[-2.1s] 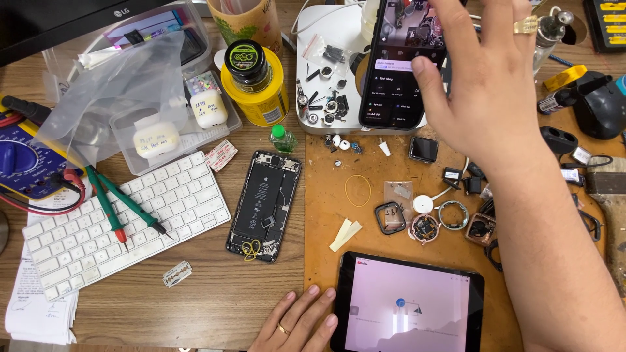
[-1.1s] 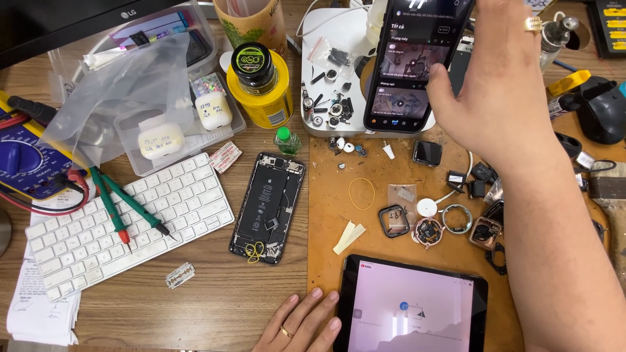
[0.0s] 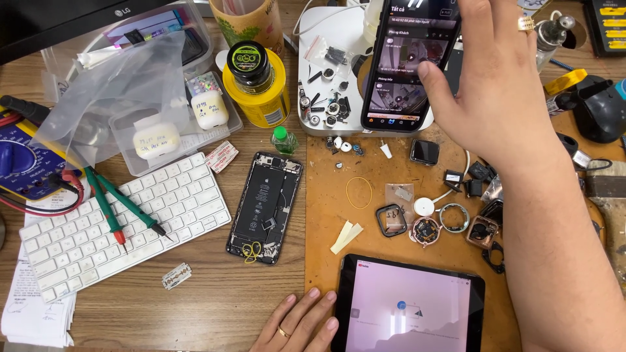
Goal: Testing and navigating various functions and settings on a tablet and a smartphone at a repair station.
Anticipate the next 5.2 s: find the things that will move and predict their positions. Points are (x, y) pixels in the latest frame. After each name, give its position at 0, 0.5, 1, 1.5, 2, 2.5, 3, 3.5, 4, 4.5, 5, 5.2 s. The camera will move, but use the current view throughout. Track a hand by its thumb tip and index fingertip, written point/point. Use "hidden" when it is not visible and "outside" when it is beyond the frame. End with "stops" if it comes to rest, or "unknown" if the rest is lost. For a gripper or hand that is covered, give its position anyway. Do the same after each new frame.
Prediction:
right hand: (431, 67)/outside (466, 51)/outside (459, 52)/outside (397, 68)/outside (416, 69)/outside (412, 98)/outside (452, 61)/outside (459, 61)/outside stops

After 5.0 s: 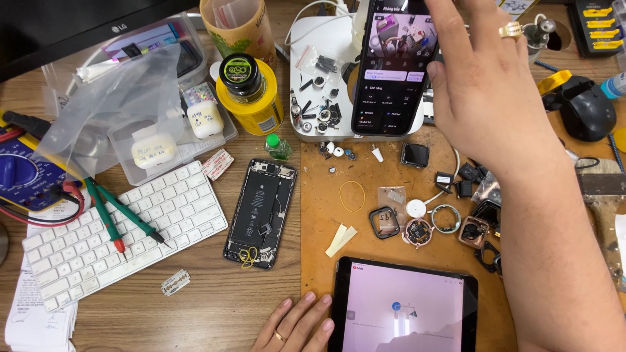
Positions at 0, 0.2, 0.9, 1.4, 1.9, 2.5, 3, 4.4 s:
right hand: (444, 69)/outside (444, 67)/outside (464, 45)/(420, 29) (457, 44)/(424, 27) (460, 49)/(420, 40) (414, 82)/outside (404, 97)/outside (395, 98)/(387, 35)

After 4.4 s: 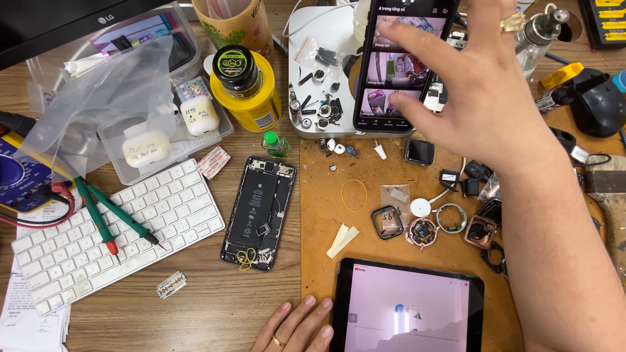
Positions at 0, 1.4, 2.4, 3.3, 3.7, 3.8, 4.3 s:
left hand: (323, 332)/(330, 321) (326, 330)/(334, 321) (329, 334)/(338, 318) stops
right hand: (399, 93)/(391, 25) (398, 98)/(375, 100) (398, 96)/(376, 106) (407, 89)/(384, 24) (412, 93)/(406, 3) (411, 95)/outside (415, 79)/(406, 3)

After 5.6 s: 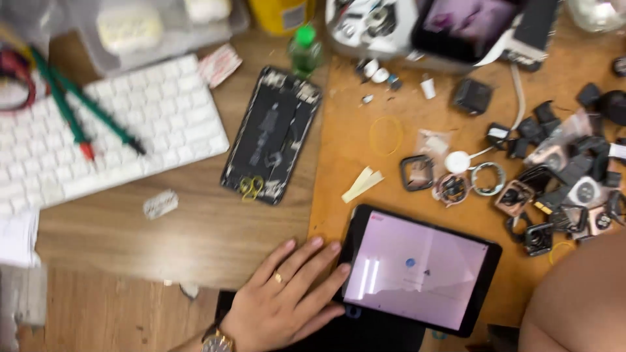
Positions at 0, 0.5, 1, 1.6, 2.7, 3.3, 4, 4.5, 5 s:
left hand: (347, 310)/(348, 266) (341, 314)/(342, 273) (343, 316)/(340, 284) (343, 317)/(343, 282) (347, 312)/(361, 295) (346, 318)/(360, 288) (344, 314)/(357, 285) (342, 309)/(354, 281) (344, 315)/(352, 282)

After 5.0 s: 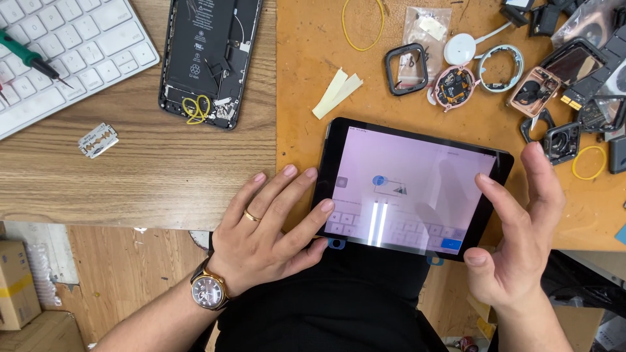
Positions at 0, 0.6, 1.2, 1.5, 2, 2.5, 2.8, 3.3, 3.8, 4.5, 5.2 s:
black tablet: (410, 189) (411, 189) (408, 193) (402, 204) stops
left hand: (327, 240)/(331, 203) (326, 237)/(329, 205) (334, 247)/(329, 207) (343, 252)/(326, 207) (340, 255)/(327, 207) (341, 252)/(318, 195) (341, 254)/(319, 190) (340, 254)/(315, 186) (339, 254)/(319, 186) (337, 257)/(323, 192) (338, 256)/(319, 189)
right hand: (478, 258)/(482, 180) (475, 232)/(495, 170) (551, 276)/(530, 173) (555, 272)/(518, 178) (484, 277)/(448, 199) (479, 240)/(480, 186) (476, 240)/(473, 187) (466, 225)/(469, 186) (463, 237)/(455, 206) (411, 300)/(403, 257) (443, 295)/(432, 232)

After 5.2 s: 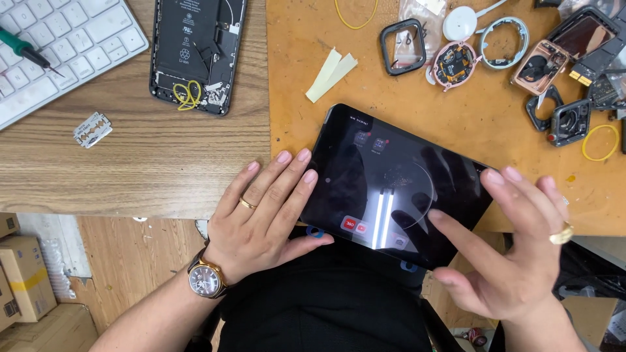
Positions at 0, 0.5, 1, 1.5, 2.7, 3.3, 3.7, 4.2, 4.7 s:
left hand: (336, 242)/(314, 174) (335, 243)/(319, 178) (335, 242)/(321, 179) (330, 251)/(319, 185) (337, 251)/(320, 184) (339, 253)/(324, 184) (338, 244)/(321, 186) (361, 263)/(356, 144) (333, 277)/(332, 173)
right hand: (443, 280)/(433, 216) (442, 269)/(431, 216) (450, 274)/(429, 213) (477, 246)/(449, 193) (487, 236)/(448, 202) (479, 245)/(437, 208) (503, 260)/(456, 201) (512, 252)/(464, 199) (513, 254)/(465, 198)

